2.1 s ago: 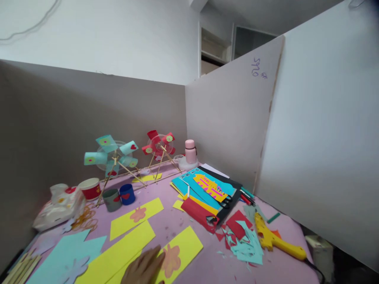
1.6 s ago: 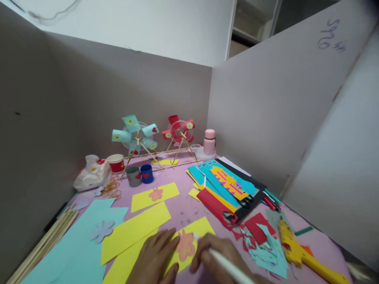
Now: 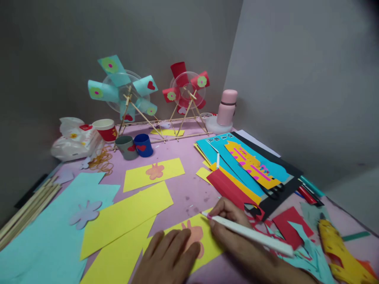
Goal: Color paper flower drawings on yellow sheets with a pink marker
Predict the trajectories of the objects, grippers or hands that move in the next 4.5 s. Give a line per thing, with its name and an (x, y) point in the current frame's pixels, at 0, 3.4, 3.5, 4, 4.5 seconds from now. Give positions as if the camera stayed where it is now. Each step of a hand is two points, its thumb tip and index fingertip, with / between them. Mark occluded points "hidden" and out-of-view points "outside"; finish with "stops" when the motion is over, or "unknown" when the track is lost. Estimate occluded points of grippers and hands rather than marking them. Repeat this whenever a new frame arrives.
yellow sheet with pink flower drawing: (191, 239) (198, 243) (200, 242) (193, 242) (157, 199)
white marker with pink tip: (248, 234) (252, 252) (251, 252) (248, 263) (245, 246)
right hand: (214, 225)/(216, 224) (231, 224)/(238, 224) (233, 223)/(241, 224) (231, 234)/(242, 237) (226, 224)/(232, 229)

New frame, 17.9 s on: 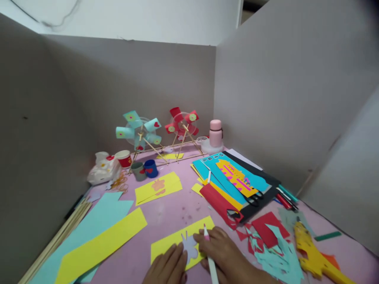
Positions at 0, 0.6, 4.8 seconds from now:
white marker with pink tip: (210, 256) (213, 263) (233, 188)
right hand: (204, 260)/(195, 248) (210, 264)/(196, 248) unknown

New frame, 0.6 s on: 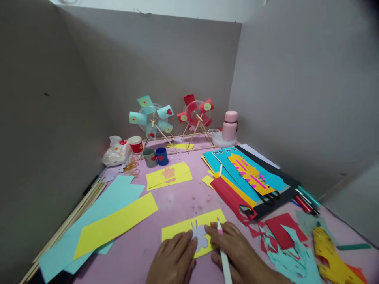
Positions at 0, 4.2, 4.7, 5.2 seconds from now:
white marker with pink tip: (224, 254) (249, 183) stops
red marker: (303, 204) hidden (234, 271) (247, 245)
small white marker cap: hidden hidden outside (209, 267)

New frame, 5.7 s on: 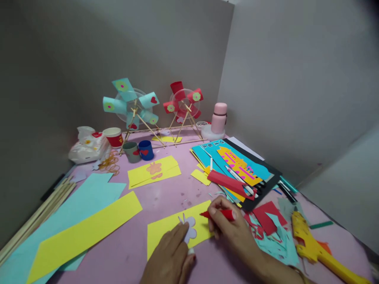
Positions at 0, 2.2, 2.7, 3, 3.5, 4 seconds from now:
red marker: (218, 215) (214, 173) stops
right hand: (209, 207)/(212, 217) (210, 173)/(210, 176) (212, 176)/(213, 180) stops

